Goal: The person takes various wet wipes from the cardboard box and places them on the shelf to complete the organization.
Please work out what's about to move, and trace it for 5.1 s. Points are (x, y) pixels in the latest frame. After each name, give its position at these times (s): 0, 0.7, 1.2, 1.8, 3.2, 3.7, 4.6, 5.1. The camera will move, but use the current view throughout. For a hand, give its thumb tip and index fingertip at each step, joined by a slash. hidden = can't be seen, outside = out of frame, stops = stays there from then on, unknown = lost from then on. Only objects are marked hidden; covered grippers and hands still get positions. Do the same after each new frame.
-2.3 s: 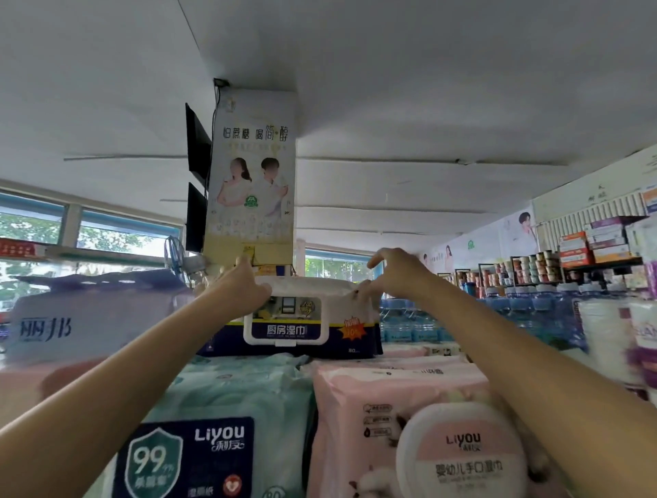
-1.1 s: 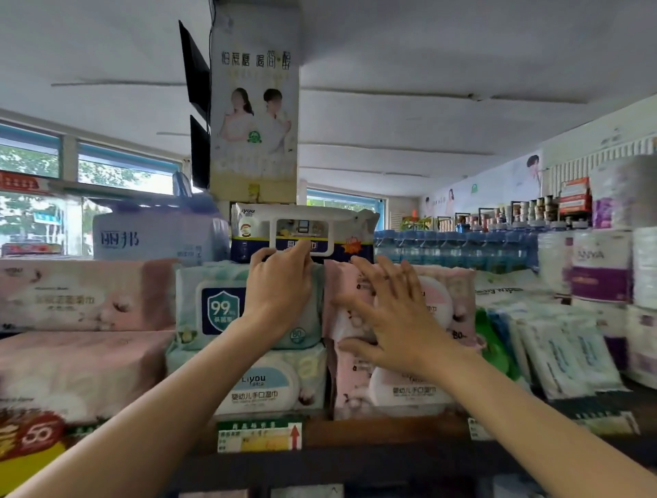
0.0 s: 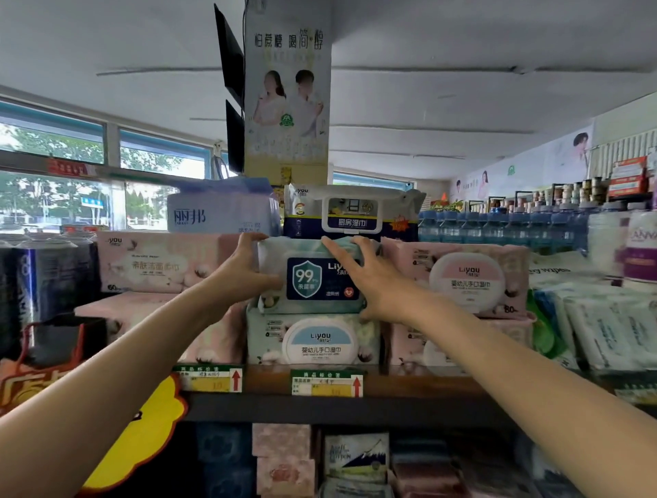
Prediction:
left hand: (283, 286)/(272, 238) (292, 329)/(273, 233) (378, 291)/(384, 228) (413, 314)/(408, 244) (426, 298)/(454, 240) (365, 258)/(353, 230) (353, 240)/(352, 241) (350, 231)/(349, 233)
right hand: (353, 317)/(321, 233) (329, 300)/(312, 234) (397, 261)/(397, 213) (484, 336)/(479, 241) (491, 311)/(479, 241) (408, 281)/(383, 250) (354, 258)/(364, 264) (363, 253)/(379, 257)

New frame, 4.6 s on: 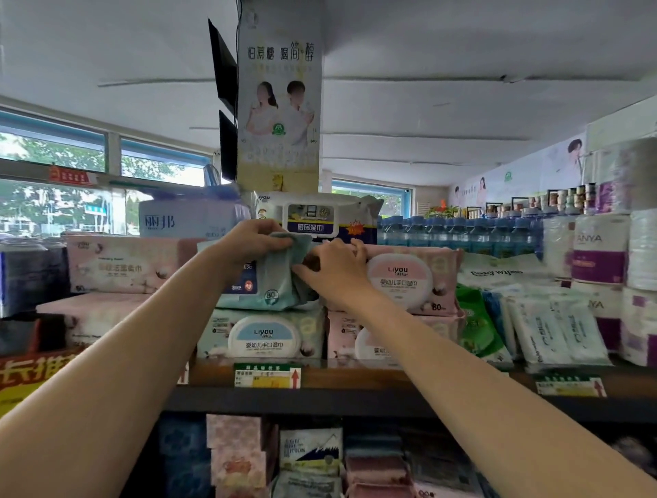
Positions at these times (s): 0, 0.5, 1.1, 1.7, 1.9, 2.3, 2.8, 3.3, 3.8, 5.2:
green wipes pack: (480, 323) (480, 323) (480, 323) (480, 323) (480, 323) (480, 323) (486, 315) (483, 313) (477, 312) (463, 306)
left hand: (293, 242)/(288, 243) (289, 234)/(287, 236) (303, 276)/(304, 226) (362, 256)/(364, 220) (394, 272)/(393, 240) (487, 297)/(494, 277) (460, 325)/(449, 313) (462, 320)/(450, 307) (453, 311)/(448, 279) (447, 282)/(441, 264)
right hand: (292, 259)/(307, 265) (302, 255)/(313, 258) (319, 259)/(318, 219) (388, 248)/(389, 213) (418, 269)/(434, 243) (508, 283)/(504, 274) (486, 355)/(454, 291) (480, 351)/(457, 290) (474, 334)/(459, 277) (460, 276)/(456, 274)

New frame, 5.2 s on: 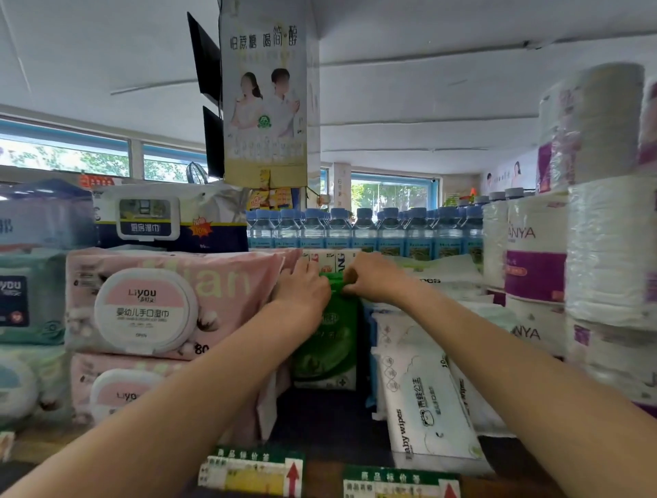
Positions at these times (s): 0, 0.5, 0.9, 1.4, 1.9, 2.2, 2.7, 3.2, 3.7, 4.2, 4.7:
small white baby wipes pack: (426, 402) (426, 402) (426, 402) (426, 402) (426, 402) (426, 402) (431, 415) (420, 419) (413, 380) (406, 368) (408, 376)
left hand: (315, 298)/(319, 272) (325, 324)/(324, 293) unknown
right hand: (336, 289)/(339, 285) (336, 302)/(338, 300) (317, 283)/(324, 273) (335, 282)/(336, 285) (327, 275)/(330, 270) (356, 255)/(370, 268) (419, 427)/(394, 348) (419, 445)/(393, 325) (437, 378)/(405, 293) (411, 387)/(404, 290) (422, 392)/(413, 279)

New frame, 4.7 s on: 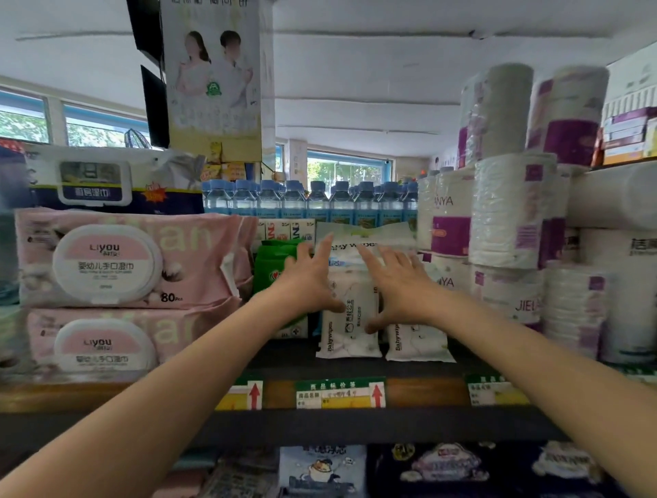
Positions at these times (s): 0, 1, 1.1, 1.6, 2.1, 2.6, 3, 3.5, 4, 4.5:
pink Liyou baby wipes pack: (125, 261) (125, 261) (125, 261) (125, 261) (125, 261) (125, 261) (125, 261) (124, 260) (103, 261) (87, 265)
small white baby wipes pack: (417, 318) (408, 308) stops
left hand: (347, 308)/(334, 229) (358, 329)/(377, 248) (361, 331)/(379, 246) (352, 300)/(379, 262) (335, 310)/(362, 263) (354, 297)/(380, 265) (339, 304)/(356, 269) (174, 300)/(183, 265) (153, 291)/(178, 228) outside
right hand: (362, 329)/(357, 240) (410, 330)/(382, 247) (408, 327)/(380, 246) (380, 280)/(375, 256) (380, 268)/(373, 273) (429, 293)/(404, 278) (373, 273)/(359, 248) (219, 271)/(232, 267) (247, 269)/(253, 280) outside

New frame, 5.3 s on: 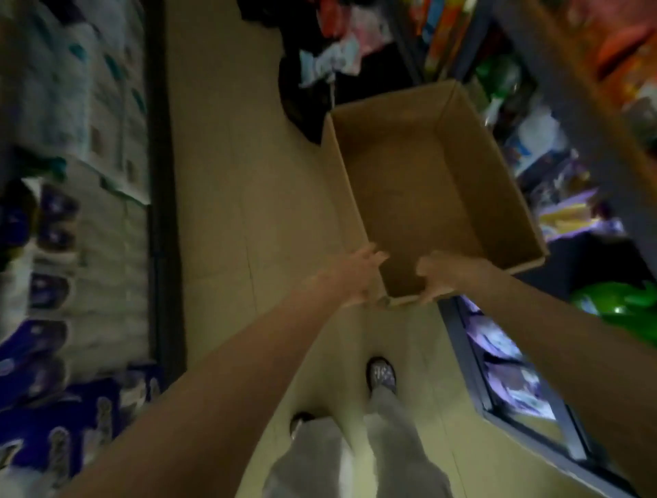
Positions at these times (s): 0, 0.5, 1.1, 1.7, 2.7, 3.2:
brown cardboard box: (426, 190) (398, 142) outside outside outside outside
left hand: (371, 292)/(387, 250) (320, 156)/(307, 146) outside outside outside outside
right hand: (414, 301)/(424, 285) (311, 134)/(324, 142) outside outside outside outside

